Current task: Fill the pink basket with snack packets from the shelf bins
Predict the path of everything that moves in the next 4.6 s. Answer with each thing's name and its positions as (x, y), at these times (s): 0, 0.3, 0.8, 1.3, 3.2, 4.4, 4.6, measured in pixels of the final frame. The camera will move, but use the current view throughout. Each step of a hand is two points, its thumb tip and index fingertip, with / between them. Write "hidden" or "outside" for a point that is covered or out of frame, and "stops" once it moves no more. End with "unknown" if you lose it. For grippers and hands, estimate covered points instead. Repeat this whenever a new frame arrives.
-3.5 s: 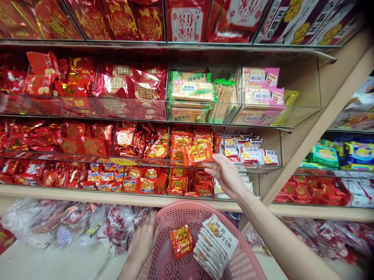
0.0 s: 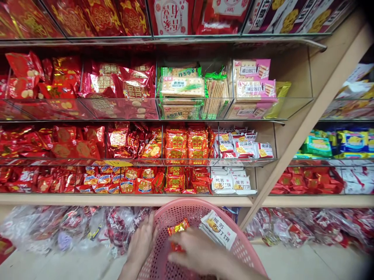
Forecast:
right hand: (173, 254)/(170, 246) (187, 146)/(184, 146) (184, 129)/(188, 134) (185, 126)/(184, 128) (187, 228)/(185, 226) (189, 259)/(185, 263) (189, 258)/(186, 262)

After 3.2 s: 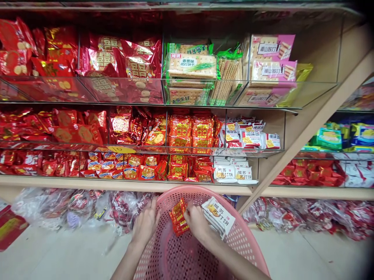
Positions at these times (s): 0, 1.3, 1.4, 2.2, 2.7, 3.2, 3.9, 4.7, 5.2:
right hand: (188, 212)/(186, 210) (189, 238)/(185, 242) (189, 238)/(186, 241) (192, 142)/(185, 138) (180, 115)/(188, 120) (184, 117)/(187, 115) (189, 133)/(190, 129) (182, 129)/(181, 110) (191, 147)/(189, 121)

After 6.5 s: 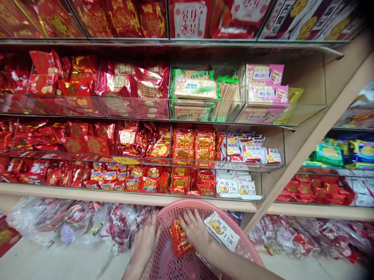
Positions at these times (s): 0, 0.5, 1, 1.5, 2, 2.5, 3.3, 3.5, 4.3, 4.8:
red and gold snack packet: hidden hidden hidden hidden hidden hidden hidden hidden (187, 188) (181, 225)
right hand: (183, 229)/(179, 216) (190, 143)/(187, 139) (182, 128)/(191, 138) (183, 128)/(191, 135) (179, 129)/(186, 137) (184, 135)/(186, 130) (191, 157)/(189, 146) (190, 156)/(189, 147) (203, 227)/(192, 201) (195, 259)/(187, 236)

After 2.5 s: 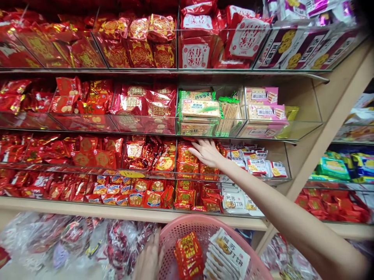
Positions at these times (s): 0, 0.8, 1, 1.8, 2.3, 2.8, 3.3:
red and gold snack packet: hidden hidden hidden (195, 204) (188, 246) (188, 244) (188, 247)
right hand: (190, 149)/(191, 143) (197, 171)/(195, 160) (196, 170)/(195, 160) (214, 248)/(201, 218) outside/(195, 260) (200, 279)/(196, 255) (196, 279)/(199, 263)

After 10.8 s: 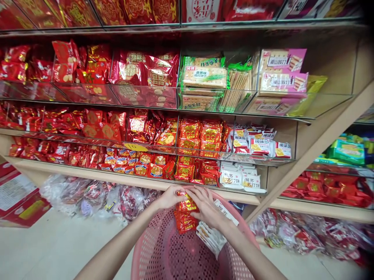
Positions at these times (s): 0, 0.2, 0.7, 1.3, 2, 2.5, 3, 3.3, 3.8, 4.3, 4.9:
red and gold snack packet: hidden hidden hidden hidden hidden hidden (194, 126) (190, 170) (187, 200) (187, 201) (185, 203)
left hand: (189, 198)/(189, 196) (189, 196)/(190, 192) (169, 192)/(171, 192) (170, 192)/(171, 191) (165, 197)/(170, 190) stops
right hand: (194, 212)/(185, 190) (195, 211)/(187, 192) (190, 212)/(187, 193) (189, 211)/(185, 196) (198, 130)/(193, 123) (192, 133)/(190, 125) (197, 129)/(198, 127) (195, 173)/(195, 169) (188, 200)/(187, 193) (191, 198)/(190, 194) (188, 213)/(186, 199)

